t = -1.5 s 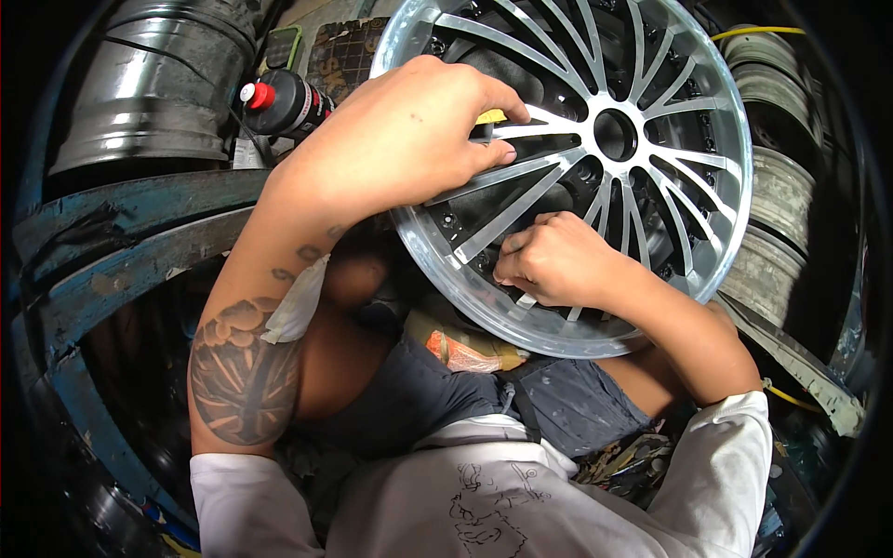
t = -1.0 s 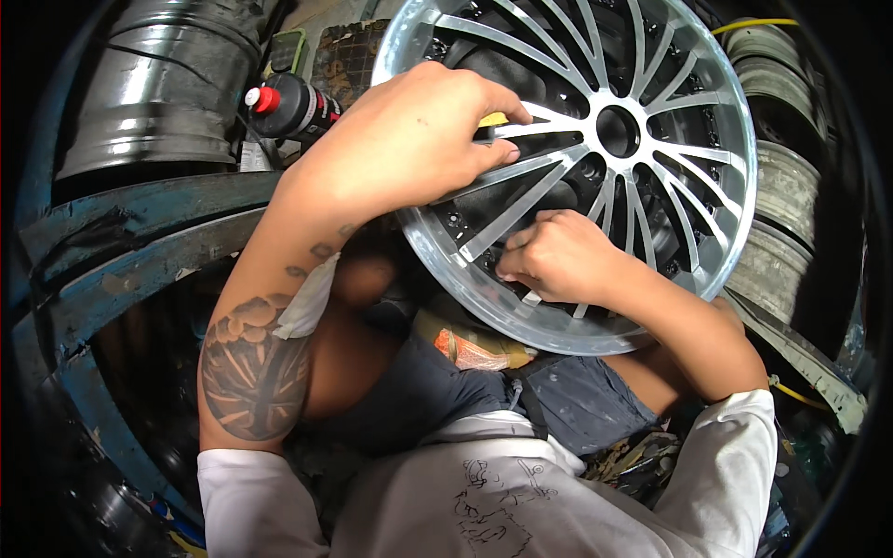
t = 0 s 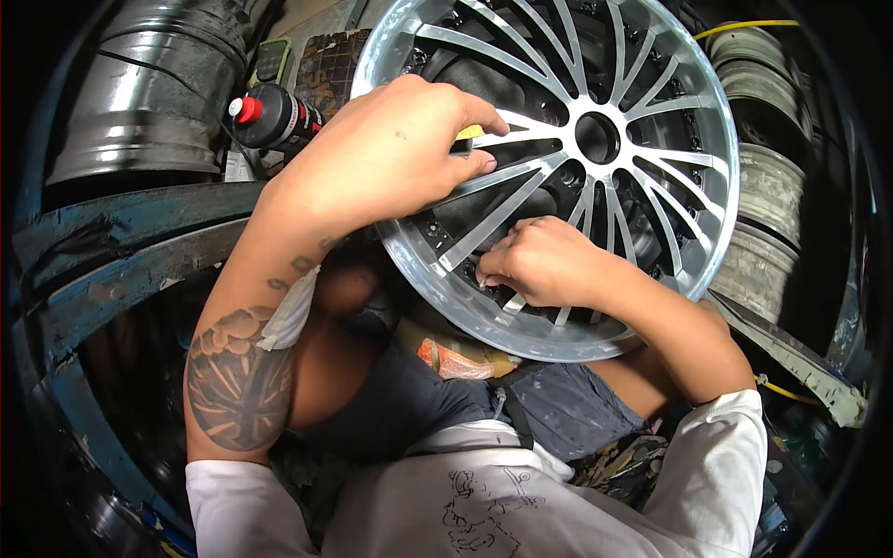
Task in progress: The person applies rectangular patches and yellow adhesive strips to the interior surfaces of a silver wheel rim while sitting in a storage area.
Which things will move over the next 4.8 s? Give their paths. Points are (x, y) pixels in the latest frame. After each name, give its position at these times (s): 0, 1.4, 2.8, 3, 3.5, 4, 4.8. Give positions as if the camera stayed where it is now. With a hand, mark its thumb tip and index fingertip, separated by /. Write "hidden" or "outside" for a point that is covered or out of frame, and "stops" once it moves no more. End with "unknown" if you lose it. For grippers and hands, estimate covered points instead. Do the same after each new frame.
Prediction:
silver multi-spoke wheel rim: (575, 148) (577, 149) (578, 151) (575, 146) (559, 136) (598, 143) (598, 143)
curled gray and yellow sandpaper: (467, 137) (477, 127) (460, 234) (499, 239) (538, 232) (591, 222) (656, 226)
folded gray and yellow sandpaper: (483, 283) hidden (472, 268) (561, 224) (604, 263) (672, 248) (694, 249)
left hand: (486, 155)/(491, 119) (492, 152)/(496, 114) (441, 240)/(453, 237) (471, 252)/(475, 236) (468, 236)/(475, 233) (629, 243)/(639, 216) (695, 235)/(676, 215)
right hand: (506, 278)/(503, 275) (503, 279)/(497, 269) (499, 272)/(496, 261) (572, 226)/(573, 213) (617, 267)/(620, 259) (680, 261)/(684, 250) (718, 237)/(719, 227)

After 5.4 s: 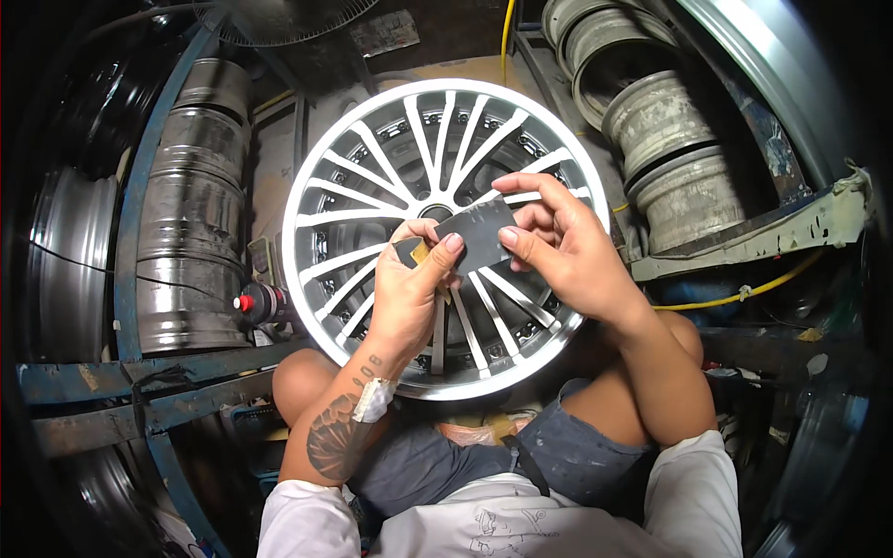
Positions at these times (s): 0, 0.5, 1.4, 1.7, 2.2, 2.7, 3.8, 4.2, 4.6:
curled gray and yellow sandpaper: (412, 252) (404, 264) (421, 279) (402, 268) (399, 269) (403, 270) (389, 269) stops
folded gray and yellow sandpaper: (477, 234) (472, 239) (445, 293) (454, 275) (463, 268) (466, 278) (447, 276) (453, 272) (456, 264)
left hand: (454, 231)/(440, 229) (445, 244)/(437, 225) (447, 269)/(460, 261) (429, 252)/(448, 248) (446, 250)/(440, 239) (447, 252)/(443, 248) (432, 256)/(429, 256) (442, 257)/(438, 249) (440, 257)/(436, 246)
right hand: (505, 229)/(498, 189) (501, 264)/(486, 228) (471, 288)/(456, 267) (475, 256)/(462, 242) (479, 258)/(466, 238) (473, 253)/(470, 241) (456, 264)/(449, 254) (463, 256)/(458, 247) (473, 275)/(457, 262)

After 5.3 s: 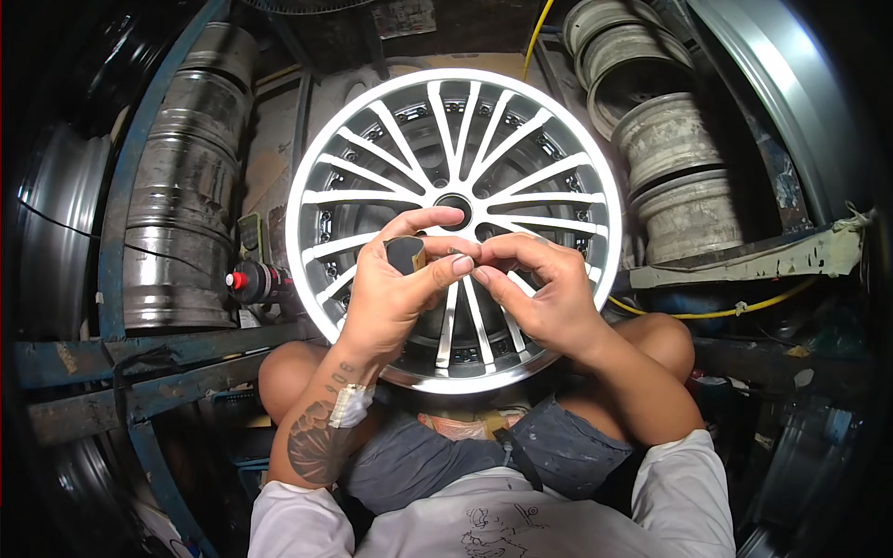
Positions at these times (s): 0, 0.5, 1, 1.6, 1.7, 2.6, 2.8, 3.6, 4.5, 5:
curled gray and yellow sandpaper: (406, 254) (398, 258) (400, 262) (389, 273) (376, 267) (327, 211) (329, 212) (323, 206) hidden hidden
folded gray and yellow sandpaper: (470, 259) (465, 257) (461, 268) (460, 294) (440, 276) hidden hidden hidden (471, 288) (515, 271)
left hand: (466, 255)/(455, 217) (468, 262)/(447, 214) (462, 268)/(441, 224) (452, 300)/(442, 250) (437, 287)/(425, 237) (362, 210)/(363, 195) (362, 209)/(365, 196) (366, 202)/(365, 193) (411, 342)/(426, 308) (405, 343)/(421, 304)
right hand: (480, 272)/(477, 250) (476, 272)/(468, 266) (471, 283)/(461, 278) (461, 311)/(443, 299) (443, 297)/(430, 288) (441, 339)/(438, 339) (444, 338)/(439, 339) (438, 342)/(438, 340) (491, 284)/(488, 275) (532, 272)/(524, 260)

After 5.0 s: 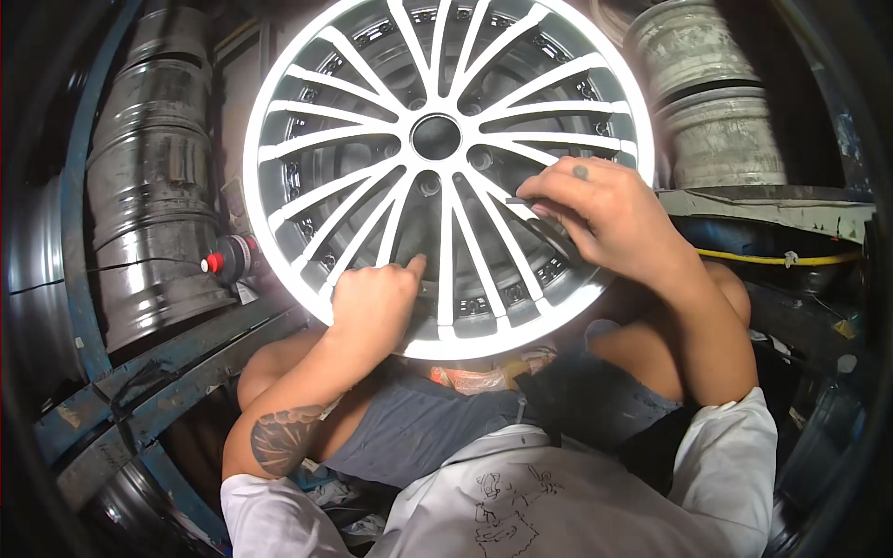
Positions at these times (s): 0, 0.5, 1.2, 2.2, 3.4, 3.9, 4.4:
curled gray and yellow sandpaper: hidden (436, 262) (415, 182) (380, 200) (298, 120) (408, 229) (372, 243)
folded gray and yellow sandpaper: (522, 204) (512, 178) (482, 192) (523, 173) (539, 213) (492, 188) (440, 222)
left hand: (404, 295)/(417, 247) (415, 272)/(456, 196) (468, 164)/(464, 171) (423, 184)/(398, 196) (290, 82)/(305, 75) (394, 238)/(425, 198) (355, 250)/(392, 200)
right hand: (544, 204)/(532, 190) (540, 181)/(539, 172) (488, 184)/(495, 177) (514, 195)/(520, 185) (530, 209)/(536, 217) (482, 197)/(489, 184) (465, 233)/(441, 218)

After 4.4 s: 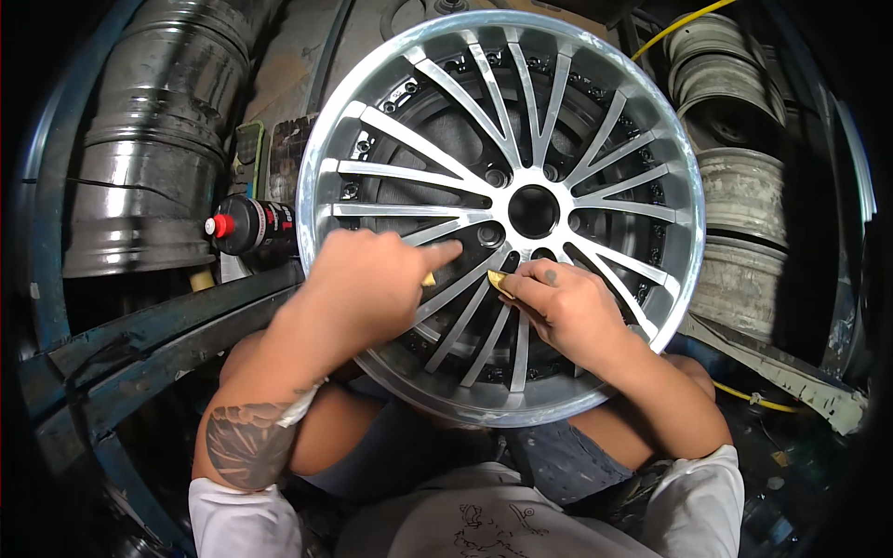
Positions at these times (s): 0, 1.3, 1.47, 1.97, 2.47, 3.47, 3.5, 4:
curled gray and yellow sandpaper: (427, 280) (446, 278) (445, 270) (452, 267) (455, 258) (455, 237) (455, 237) (452, 226)
folded gray and yellow sandpaper: (500, 283) (525, 270) (497, 281) (493, 284) (531, 258) (485, 281) (483, 277) (487, 257)
left hand: (406, 281)/(462, 244) (425, 283)/(454, 267) (428, 283)/(456, 266) (430, 280)/(457, 265) (437, 271)/(449, 253) (462, 253)/(443, 240) (461, 253)/(443, 239) (456, 234)/(460, 224)
right hand: (518, 302)/(503, 281) (526, 291)/(517, 262) (510, 299)/(499, 268) (520, 302)/(492, 272) (529, 279)/(532, 257) (510, 306)/(488, 275) (510, 305)/(485, 273) (498, 292)/(487, 268)

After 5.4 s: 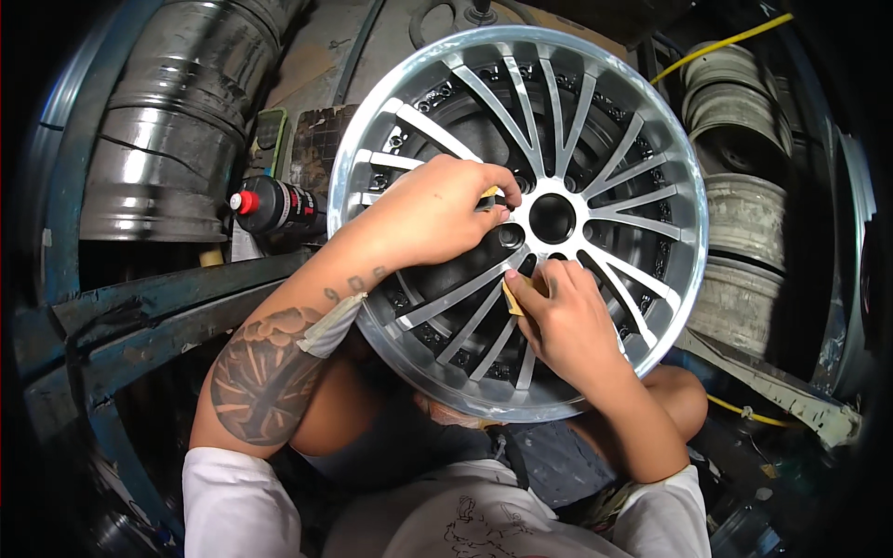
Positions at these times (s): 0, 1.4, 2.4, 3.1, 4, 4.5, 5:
curled gray and yellow sandpaper: (490, 195) (471, 230) (481, 211) (475, 218) (485, 234) (484, 199) (464, 209)
folded gray and yellow sandpaper: (512, 297) (511, 286) (513, 273) (515, 275) (539, 254) (510, 278) (515, 266)
left hand: (504, 211)/(506, 197) (466, 252)/(473, 230) (493, 227)/(468, 213) (484, 232)/(465, 222) (499, 255)/(471, 236) (491, 217)/(468, 199) (473, 226)/(450, 216)
right hand: (522, 310)/(515, 272) (534, 302)/(517, 264) (527, 296)/(519, 273) (525, 297)/(511, 274) (539, 281)/(544, 270) (516, 295)/(526, 278) (522, 289)/(512, 273)

